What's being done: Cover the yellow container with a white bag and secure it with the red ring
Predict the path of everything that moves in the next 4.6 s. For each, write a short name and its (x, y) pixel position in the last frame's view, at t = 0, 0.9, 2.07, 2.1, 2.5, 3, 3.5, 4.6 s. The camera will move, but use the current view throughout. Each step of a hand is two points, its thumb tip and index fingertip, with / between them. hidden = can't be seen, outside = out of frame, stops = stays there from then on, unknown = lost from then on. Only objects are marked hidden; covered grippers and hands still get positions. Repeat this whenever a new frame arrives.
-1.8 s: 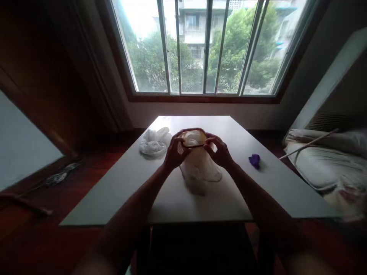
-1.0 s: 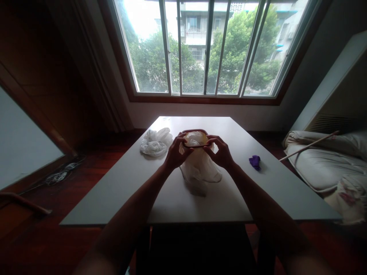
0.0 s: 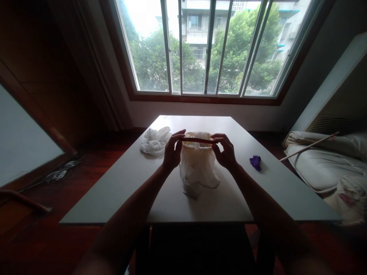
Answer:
left hand: (182, 142)/(185, 137) (185, 145)/(185, 141) (186, 145)/(188, 141) (185, 145)/(188, 140) (194, 150)/(193, 139) (188, 146)/(192, 144) (188, 144)/(188, 144) (193, 147)/(188, 141)
right hand: (213, 145)/(212, 144) (208, 150)/(208, 144) (206, 152)/(206, 145) (206, 152)/(206, 145) (205, 148)/(206, 144) (207, 147)/(208, 144) (212, 143)/(206, 142) (210, 145)/(209, 142)

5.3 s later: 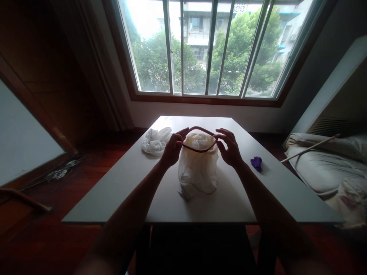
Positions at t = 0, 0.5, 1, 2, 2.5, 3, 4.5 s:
red ring: (200, 139) (202, 140) (202, 141) (203, 141) (148, 120) (147, 126) (151, 122)
yellow container: (200, 151) (200, 151) (200, 151) (203, 154) (150, 129) (149, 136) (153, 133)
translucent white plastic bag: (198, 170) (198, 170) (198, 170) (204, 169) (163, 138) (162, 143) (160, 138)
left hand: (181, 143)/(184, 143) (187, 142)/(186, 132) (192, 144)/(194, 143) unknown
right hand: (218, 143)/(214, 137) (210, 150)/(208, 148) (214, 144)/(209, 140) (219, 140)/(214, 135) (237, 153)/(242, 148) (244, 159)/(242, 158) (213, 154)/(213, 152)

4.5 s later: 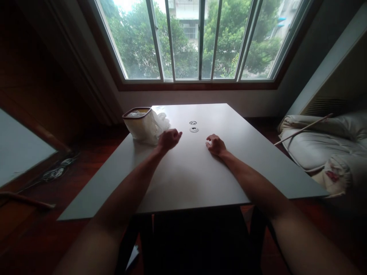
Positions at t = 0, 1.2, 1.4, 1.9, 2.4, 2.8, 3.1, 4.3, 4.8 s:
red ring: (138, 113) (138, 113) (138, 113) (137, 113) (133, 117) (127, 104) (175, 107) (195, 124) (198, 122)
yellow container: (142, 125) (142, 125) (142, 125) (141, 124) (138, 124) (133, 110) (176, 112) (195, 137) (197, 135)
translucent white plastic bag: (151, 130) (151, 130) (151, 130) (153, 129) (153, 130) (150, 121) (185, 129) (197, 155) (197, 156)
left hand: (181, 133)/(177, 135) (187, 148)/(185, 151) (179, 136)/(179, 134) (145, 126)/(139, 116) (145, 126)/(142, 125) (140, 120)/(137, 117) (174, 127)/(173, 126) (195, 142)/(180, 122) (200, 147)/(186, 126)
right hand: (207, 143)/(207, 140) (204, 146)/(209, 149) (205, 146)/(210, 149) (205, 146)/(211, 149) (206, 146)/(211, 148) (205, 146)/(211, 148) (206, 140)/(209, 142) (208, 134)/(204, 129) (211, 131)/(206, 130)

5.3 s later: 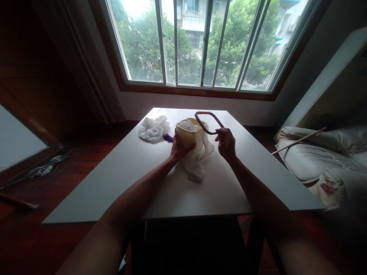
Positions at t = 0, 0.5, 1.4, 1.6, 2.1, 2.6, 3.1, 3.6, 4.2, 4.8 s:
red ring: (209, 123) (211, 129) (205, 145) (205, 146) (205, 150) stops
yellow container: (189, 136) (183, 130) stops
translucent white plastic bag: (194, 154) (188, 145) (188, 139) stops
left hand: (194, 145)/(179, 128) (186, 139)/(179, 129) (195, 149)/(195, 156) (196, 150)/(193, 159) (198, 155)/(193, 160) stops
right hand: (219, 134)/(215, 132) (220, 135)/(219, 134) (215, 140)/(213, 144) (214, 142)/(212, 146) (213, 145)/(212, 148) (212, 146)/(212, 149) (209, 150)/(211, 150) (209, 150)/(210, 151) (211, 146)/(212, 152) (211, 147)/(212, 152)

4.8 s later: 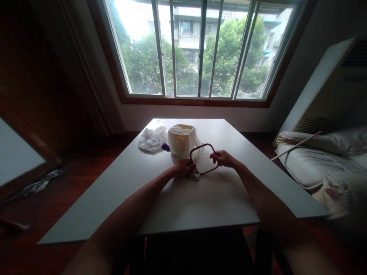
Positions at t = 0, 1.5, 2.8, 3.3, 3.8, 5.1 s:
red ring: (204, 159) (213, 149) (219, 146) stops
yellow container: (181, 141) (181, 141) (205, 148) (203, 147) (201, 144) (199, 142)
translucent white plastic bag: (185, 149) (185, 149) (202, 163) (206, 163) (205, 159) (186, 139)
left hand: (197, 165)/(193, 170) (182, 147)/(178, 135) (200, 163)/(200, 151) (192, 154)/(188, 151) (185, 149)/(185, 150) (191, 113)/(191, 116)
right hand: (210, 156)/(211, 160) (218, 155)/(218, 155) (211, 150)/(211, 150) (214, 146)/(215, 144) (214, 141)/(214, 144) (208, 125)/(207, 129)

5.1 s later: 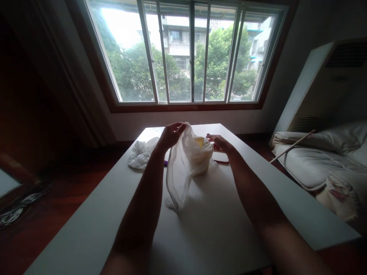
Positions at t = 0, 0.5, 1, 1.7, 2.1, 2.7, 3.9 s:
translucent white plastic bag: (185, 159) (185, 161) (185, 161) (186, 165) (186, 165) (184, 163) (190, 172)
left hand: (188, 126)/(188, 128) (193, 132)/(192, 127) (189, 130)/(185, 121) (190, 133)/(188, 128) (191, 134)/(188, 127) (185, 128)/(179, 119) (197, 138)/(199, 134)
right hand: (207, 135)/(206, 140) (206, 150)/(204, 148) (208, 140)/(207, 142) (204, 150)/(203, 150) (203, 155)/(206, 153) (210, 143)/(214, 148) (197, 132)/(195, 132)

